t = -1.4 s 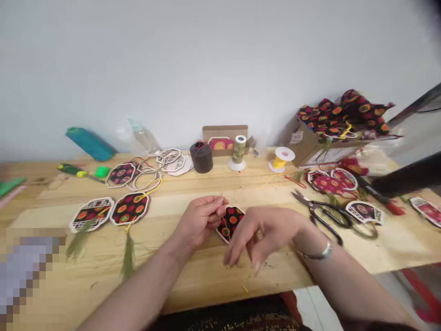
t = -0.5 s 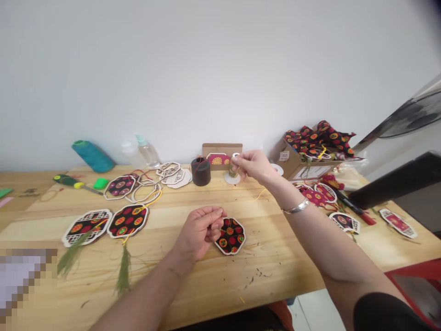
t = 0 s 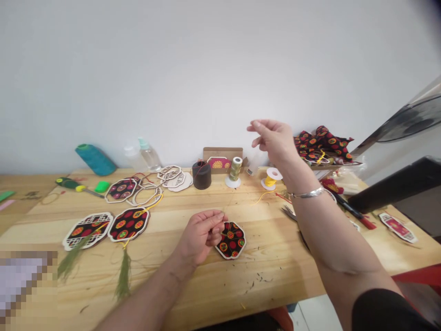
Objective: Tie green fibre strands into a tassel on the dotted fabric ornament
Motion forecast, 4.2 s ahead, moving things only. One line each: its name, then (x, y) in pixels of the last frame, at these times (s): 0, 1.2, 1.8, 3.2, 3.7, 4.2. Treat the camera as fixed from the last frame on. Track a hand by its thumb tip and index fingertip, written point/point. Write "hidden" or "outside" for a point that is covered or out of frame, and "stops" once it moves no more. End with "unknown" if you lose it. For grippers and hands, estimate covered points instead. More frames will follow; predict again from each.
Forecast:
black scissors: (292, 215) (292, 215) (292, 215) (292, 215) (304, 225) (305, 226)
bunch of green fibre strands: (225, 216) (231, 219) (234, 223) (235, 221) (230, 220) (229, 218)
left hand: (227, 215)/(226, 221) (233, 220)/(234, 227) (238, 225)/(238, 234) (237, 223)/(239, 229) (233, 219)/(235, 222) (232, 218)/(233, 222)
right hand: (252, 122)/(250, 124) (238, 217)/(227, 203) (237, 225)/(231, 218) (240, 205)/(236, 202) (311, 235)/(312, 237) (318, 239)/(315, 226)

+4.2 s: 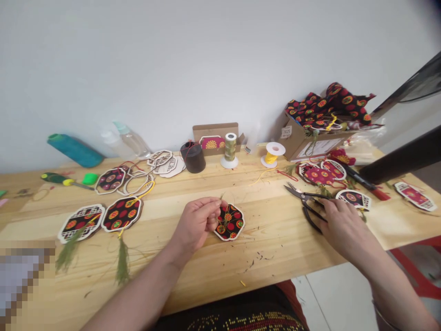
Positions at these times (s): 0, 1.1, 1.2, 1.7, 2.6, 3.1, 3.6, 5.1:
black scissors: (308, 202) (257, 225) (256, 223) (255, 222) (278, 298) (306, 202) stops
bunch of green fibre strands: (221, 201) (224, 203) (224, 204) (225, 206) (189, 190) (169, 187) (203, 196) (213, 198)
left hand: (224, 202)/(227, 205) (226, 205)/(229, 208) (227, 206)/(230, 210) (227, 207)/(231, 212) (190, 184)/(194, 182) (172, 181)/(176, 179) (207, 192)/(210, 194) (219, 196)/(221, 200)
right hand: (321, 215)/(319, 202) (253, 219)/(257, 241) (251, 217)/(254, 240) (248, 217)/(259, 235) outside/(282, 296) (306, 207)/(315, 209) (249, 237)/(243, 238) (227, 204)/(224, 209)

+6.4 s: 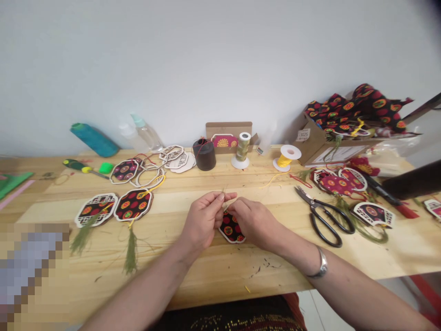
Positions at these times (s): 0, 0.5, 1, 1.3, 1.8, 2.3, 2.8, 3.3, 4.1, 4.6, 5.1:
bunch of green fibre strands: (223, 196) (223, 194) (228, 195) (232, 198) (232, 197) (234, 200) (234, 203) (234, 203) (237, 201) (228, 196) (224, 193)
left hand: (227, 193)/(234, 194) (228, 194)/(234, 195) (231, 198)/(234, 204) (236, 203)/(239, 206) (237, 200)/(237, 205) (237, 204)/(239, 211) (238, 204)/(240, 212) (236, 201)/(241, 209) (238, 207)/(244, 206) (229, 200)/(231, 196) (228, 200)/(228, 197)
right hand: (237, 214)/(233, 216) (234, 216)/(231, 218) (239, 196)/(241, 195) (238, 197)/(240, 201) (234, 204)/(236, 205) (238, 192)/(237, 195) (238, 204)/(233, 196) (237, 198)/(241, 201) (237, 199)/(241, 202) (237, 201)/(225, 183) (231, 203)/(224, 204)

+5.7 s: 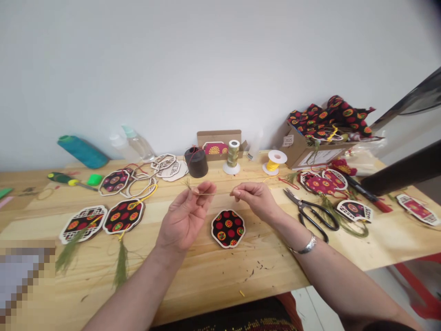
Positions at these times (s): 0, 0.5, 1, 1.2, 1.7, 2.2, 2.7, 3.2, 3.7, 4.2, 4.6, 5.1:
bunch of green fibre strands: (192, 190) (186, 191) (226, 209) (226, 209) (225, 208) (226, 205) (227, 206) (222, 201) (214, 200) (213, 199) (213, 202) (215, 203)
left hand: (197, 193)/(197, 191) (187, 195)/(190, 196) (222, 204)/(225, 191) (233, 223)/(230, 196) (232, 217)/(232, 193) (227, 214)/(233, 201) (219, 216)/(229, 208) (219, 207)/(222, 220) (217, 203)/(220, 204) (216, 201)/(218, 203) (217, 202)/(219, 205) (219, 205)/(220, 205)
right hand: (232, 192)/(234, 199) (237, 188)/(239, 195) (233, 206)/(227, 215) (234, 205)/(228, 212) (234, 205)/(228, 213) (234, 204)/(228, 210) (232, 206)/(229, 212) (239, 186)/(235, 189) (237, 128)/(236, 134) (271, 103)/(266, 85) (312, 219)/(309, 210) (315, 222)/(314, 215)

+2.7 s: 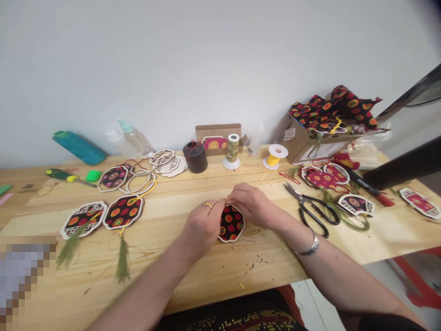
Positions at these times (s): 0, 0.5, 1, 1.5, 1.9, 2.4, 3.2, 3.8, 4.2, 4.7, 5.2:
black scissors: (308, 205) (308, 205) (308, 205) (308, 205) (305, 207) (306, 205) (331, 282) (255, 252) (248, 239) (251, 238) (251, 234)
bunch of green fibre strands: (226, 200) (221, 196) (213, 194) (212, 194) (212, 196) (214, 198) (212, 231) (215, 217) (213, 222) stops
left hand: (218, 211)/(228, 203) (218, 201)/(221, 214) (215, 197)/(219, 198) (214, 196)/(217, 198) (216, 197)/(218, 199) (218, 199)/(219, 200) (218, 235)/(219, 231) (217, 220)/(219, 221) (218, 225)/(218, 227) stops
right hand: (232, 200)/(228, 206) (238, 181)/(234, 184) (235, 120)/(235, 127) (271, 90)/(267, 70) (312, 212)/(310, 203) (315, 216)/(314, 208) (328, 287)/(292, 253) (263, 233)/(235, 271) (253, 228)/(231, 258) (252, 235)/(240, 260) (250, 236)/(241, 254)

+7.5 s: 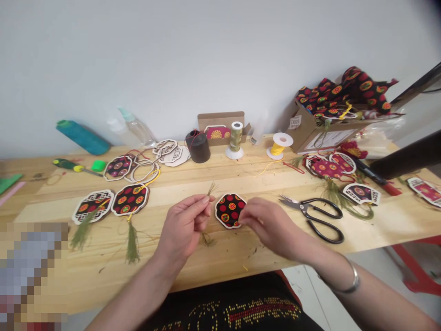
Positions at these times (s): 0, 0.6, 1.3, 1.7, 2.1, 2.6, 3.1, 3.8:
black scissors: (314, 213) (314, 213) (314, 213) (314, 213) (307, 203) (317, 191) stops
bunch of green fibre strands: (209, 196) (214, 173) (222, 177) (216, 176) (215, 175) (218, 176) (226, 181) (229, 184)
left hand: (213, 200)/(214, 198) (219, 176)/(218, 177) (225, 181)/(226, 184) (221, 179)/(221, 179) (220, 179)/(220, 178) (223, 179)/(224, 181) (231, 186)/(232, 190) (233, 188)/(235, 194)
right hand: (244, 218)/(242, 225) (225, 175)/(224, 180) (226, 174)/(225, 180) (290, 198)/(282, 197) (319, 208)/(310, 201) (231, 174)/(225, 172) (230, 182)/(224, 178) (229, 179)/(236, 187)

